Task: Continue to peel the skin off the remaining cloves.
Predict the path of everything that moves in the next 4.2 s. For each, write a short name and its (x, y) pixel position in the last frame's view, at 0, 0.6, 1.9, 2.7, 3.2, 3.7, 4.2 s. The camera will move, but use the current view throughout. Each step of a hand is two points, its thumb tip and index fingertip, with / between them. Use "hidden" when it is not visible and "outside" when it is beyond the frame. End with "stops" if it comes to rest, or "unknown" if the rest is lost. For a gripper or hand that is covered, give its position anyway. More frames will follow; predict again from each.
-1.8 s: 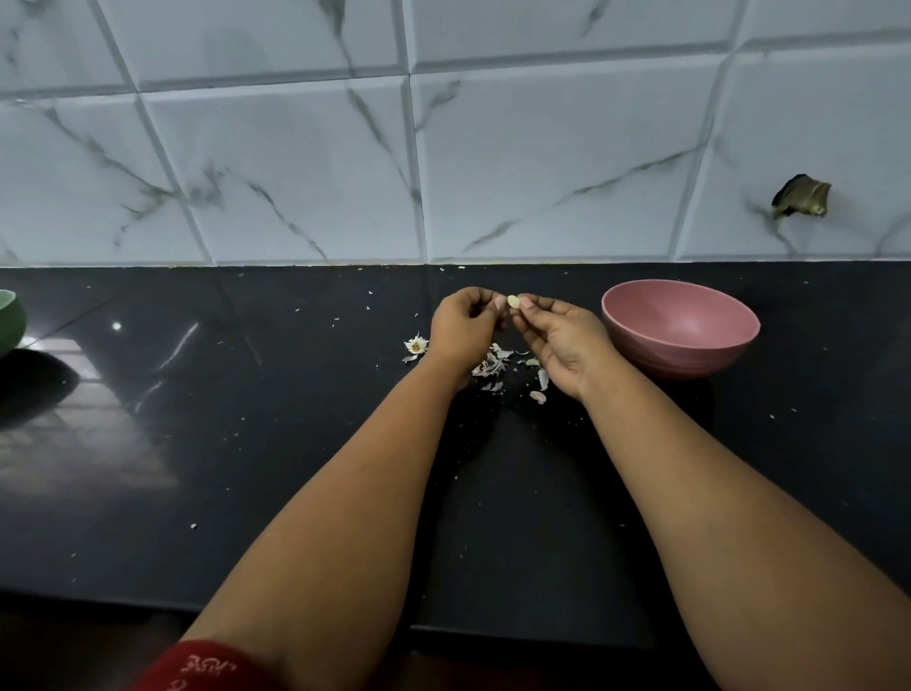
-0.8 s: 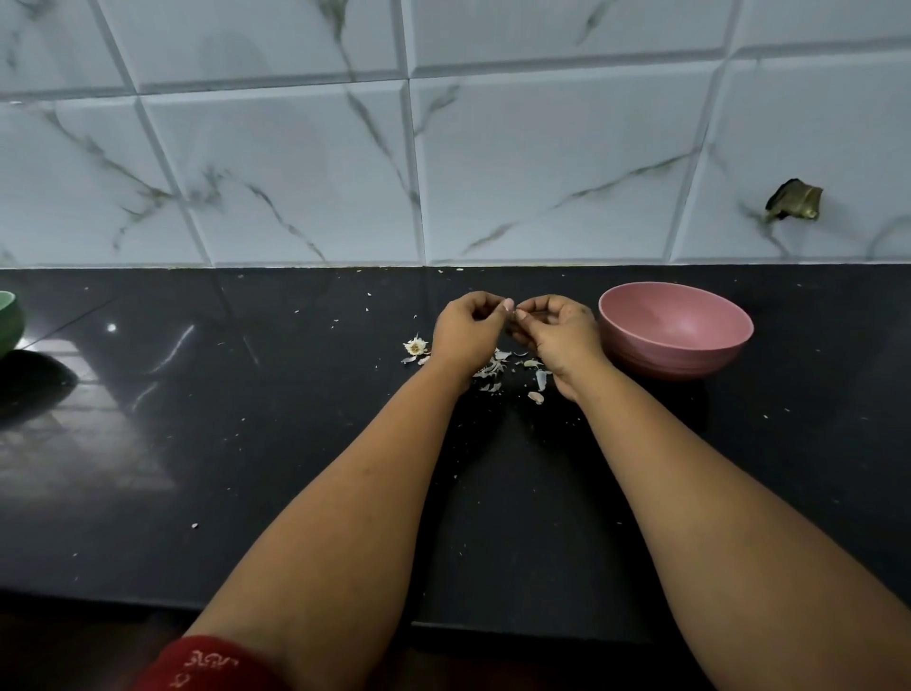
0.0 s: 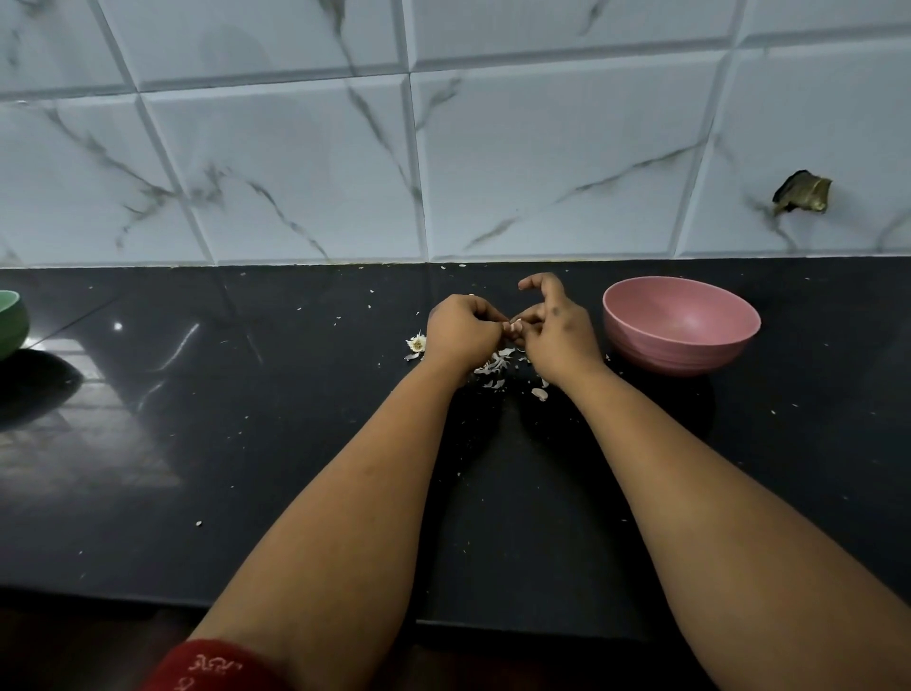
small pale garlic clove: (514, 326) (508, 317) (532, 329) (517, 320) (523, 315) (523, 310) (521, 300)
left hand: (508, 329)/(510, 330) (484, 291)/(491, 324) (519, 330)/(492, 331) (512, 321)/(521, 316) (508, 318)/(521, 311) (514, 312)/(514, 309) (514, 304)/(514, 300)
right hand: (528, 324)/(526, 287) (517, 310)/(515, 306) (537, 326)/(531, 323) (519, 318)/(530, 309) (527, 315)/(538, 299) (529, 310)/(543, 297) (528, 300)/(548, 289)

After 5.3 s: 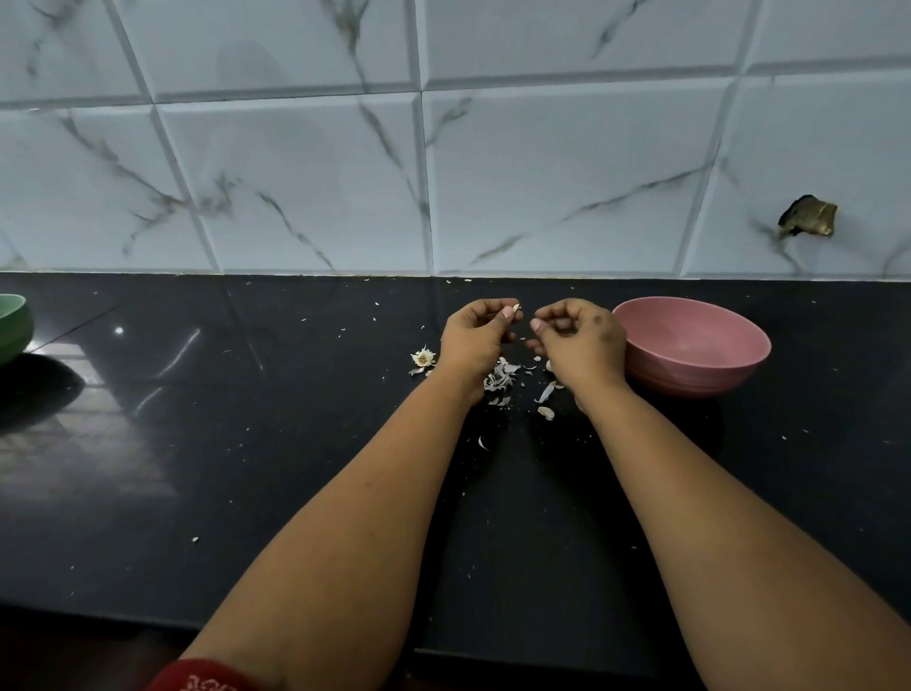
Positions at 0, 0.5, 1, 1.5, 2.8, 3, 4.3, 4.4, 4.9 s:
small pale garlic clove: (517, 309) (522, 314) (522, 314) (523, 311) (531, 322) (527, 321) (516, 325) (519, 327) (528, 330)
left hand: (509, 312)/(517, 305) (518, 308)/(524, 315) (521, 311)/(524, 319) (520, 305)/(522, 321) (526, 326)/(506, 321) (525, 317)/(526, 315) (509, 327)/(518, 325) (512, 327)/(521, 324) (522, 334)/(529, 329)
right hand: (538, 323)/(536, 318) (523, 317)/(530, 317) (528, 316)/(526, 318) (529, 312)/(525, 312) (540, 308)/(532, 328) (535, 311)/(529, 333) (517, 325)/(523, 322) (521, 325)/(527, 322) (536, 329)/(534, 321)

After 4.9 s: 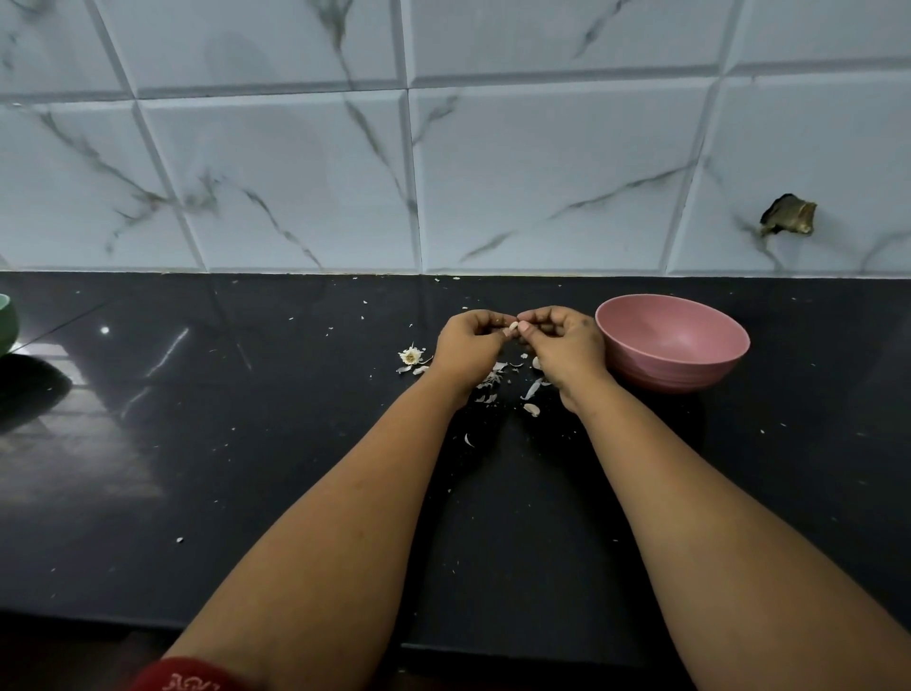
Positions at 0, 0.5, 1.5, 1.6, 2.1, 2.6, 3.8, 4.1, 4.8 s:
curved pinkish garlic clove: (531, 409) (531, 409) (531, 409) (531, 409) (531, 409) (533, 388) (508, 328) (514, 322) (514, 317)
left hand: (508, 332)/(515, 327) (510, 321)/(512, 330) (527, 349)/(534, 338) (524, 346)/(529, 332) (511, 317)/(478, 346) (467, 308)/(467, 316) (507, 329)/(506, 324) (511, 320)/(507, 318) (472, 314)/(480, 311)
right hand: (522, 326)/(520, 319) (520, 306)/(518, 310) (668, 289)/(652, 278) (670, 302)/(656, 280) (516, 386)/(533, 375) (535, 372)/(522, 375) (515, 328)/(506, 322) (515, 323)/(511, 320) (523, 315)/(515, 313)

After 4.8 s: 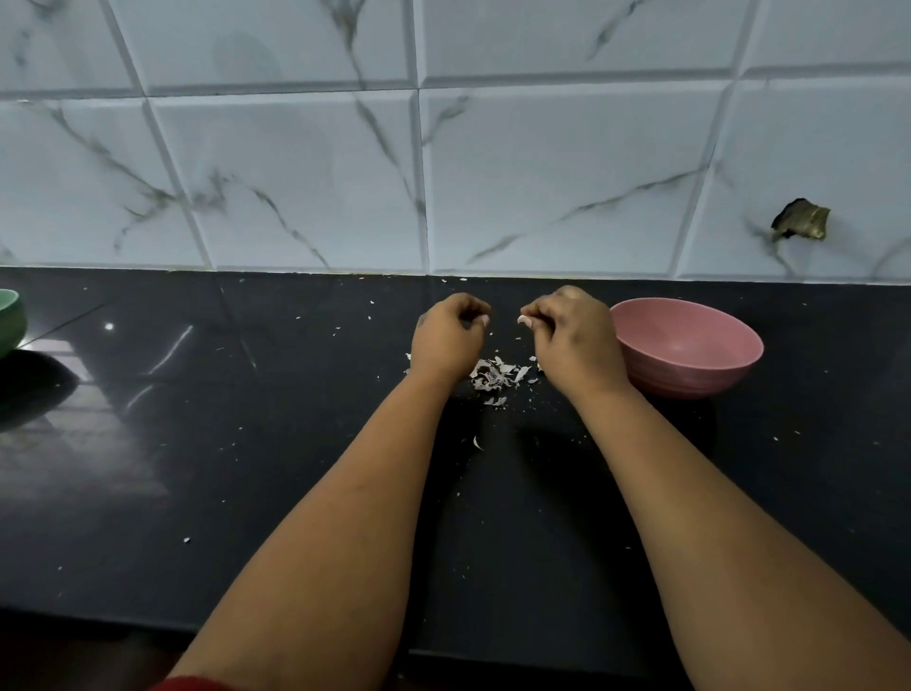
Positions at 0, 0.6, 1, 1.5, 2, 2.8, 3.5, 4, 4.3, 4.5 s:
left hand: (481, 316)/(489, 312) (500, 328)/(478, 340) (497, 331)/(491, 325) (507, 324)/(514, 320) (505, 324)/(512, 329) (503, 323)/(518, 314) (506, 326)/(514, 323) (509, 322)/(511, 319) stops
right hand: (533, 318)/(525, 315) (532, 358)/(518, 362) (532, 365)/(520, 365) (523, 329)/(525, 322) (516, 331)/(518, 326) (516, 327)/(520, 325) stops

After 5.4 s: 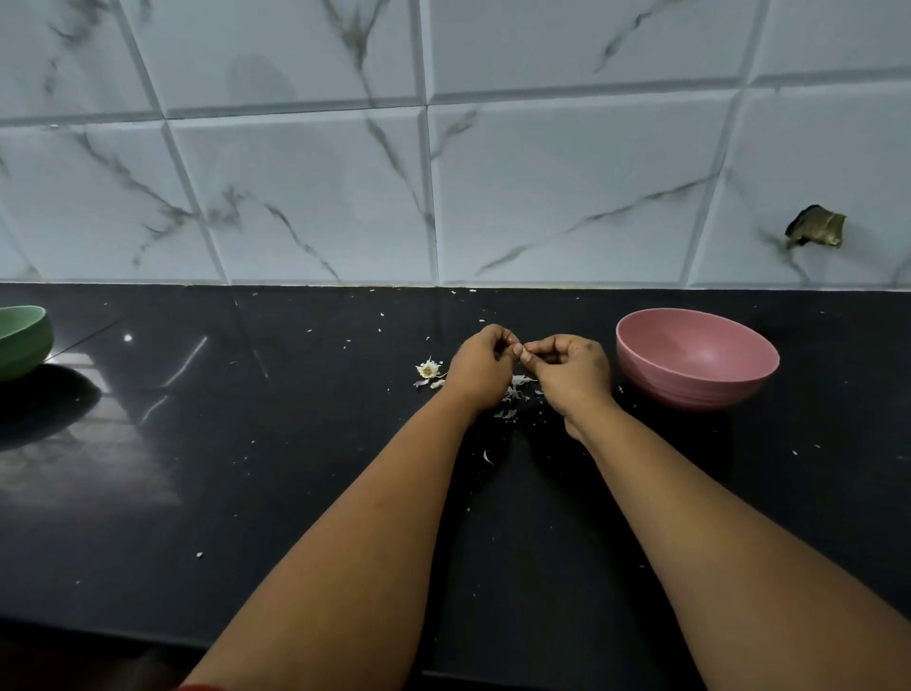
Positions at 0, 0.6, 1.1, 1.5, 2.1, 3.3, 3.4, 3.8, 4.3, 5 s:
curved pinkish garlic clove: (518, 349) (523, 340) (524, 334) (525, 336) (530, 333) (538, 342) (534, 343) (521, 340) stops
left hand: (516, 345)/(515, 348) (517, 334)/(520, 338) (517, 326)/(521, 330) (518, 333)/(521, 332) (507, 331)/(510, 327) (512, 344)/(505, 348) (505, 342)/(513, 338) (519, 339)/(520, 341) (511, 337)/(519, 341) (511, 333)/(520, 341)
right hand: (517, 352)/(522, 350) (522, 344)/(515, 333) (531, 330)/(523, 326) (530, 334)/(527, 328) (534, 333)/(534, 328) (535, 353)/(532, 332) (534, 352)/(536, 331) (519, 346)/(525, 340) (517, 344)/(523, 339) (516, 343)/(512, 329)

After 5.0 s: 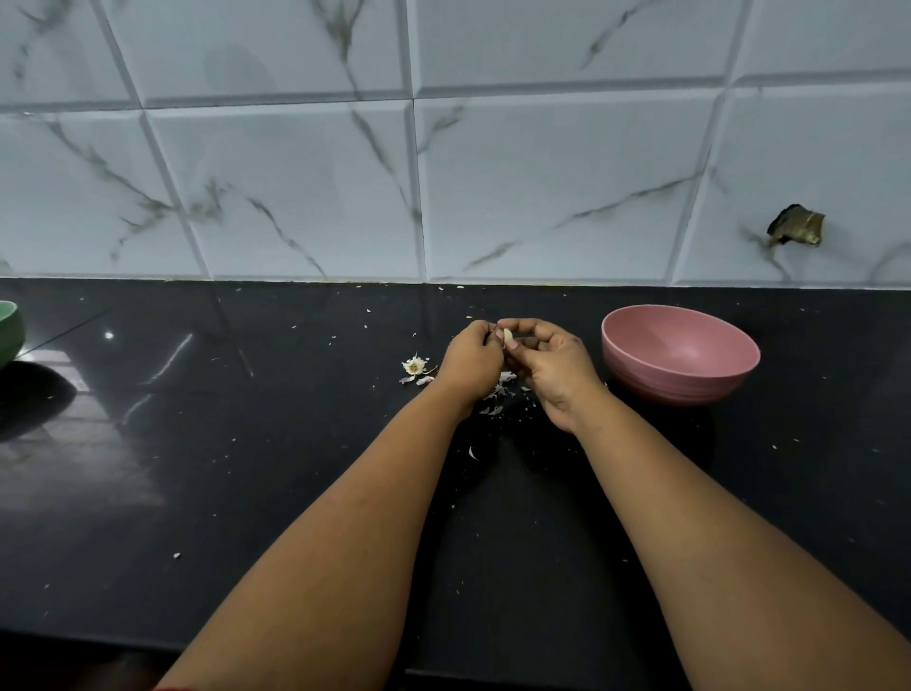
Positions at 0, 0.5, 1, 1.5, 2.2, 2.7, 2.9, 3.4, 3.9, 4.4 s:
curved pinkish garlic clove: (507, 336) (513, 333) (513, 336) (503, 337) (506, 328) (508, 328) (510, 327) (522, 325) (524, 337) (512, 340)
left hand: (497, 329)/(507, 338) (492, 313)/(505, 337) (513, 338)/(513, 340) (497, 343)/(507, 345) (500, 329)/(506, 329) (502, 329)/(511, 335) (503, 325)/(513, 339) (490, 316)/(498, 345) (471, 349)/(491, 326) (508, 339)/(509, 336)
right hand: (502, 339)/(498, 325) (519, 336)/(510, 323) (513, 334)/(514, 327) (505, 340)/(504, 328) (513, 327)/(515, 317) (514, 328)/(516, 320) (516, 327)/(518, 319) (525, 325)/(529, 322) (526, 337)/(520, 327) (518, 337)/(518, 332)

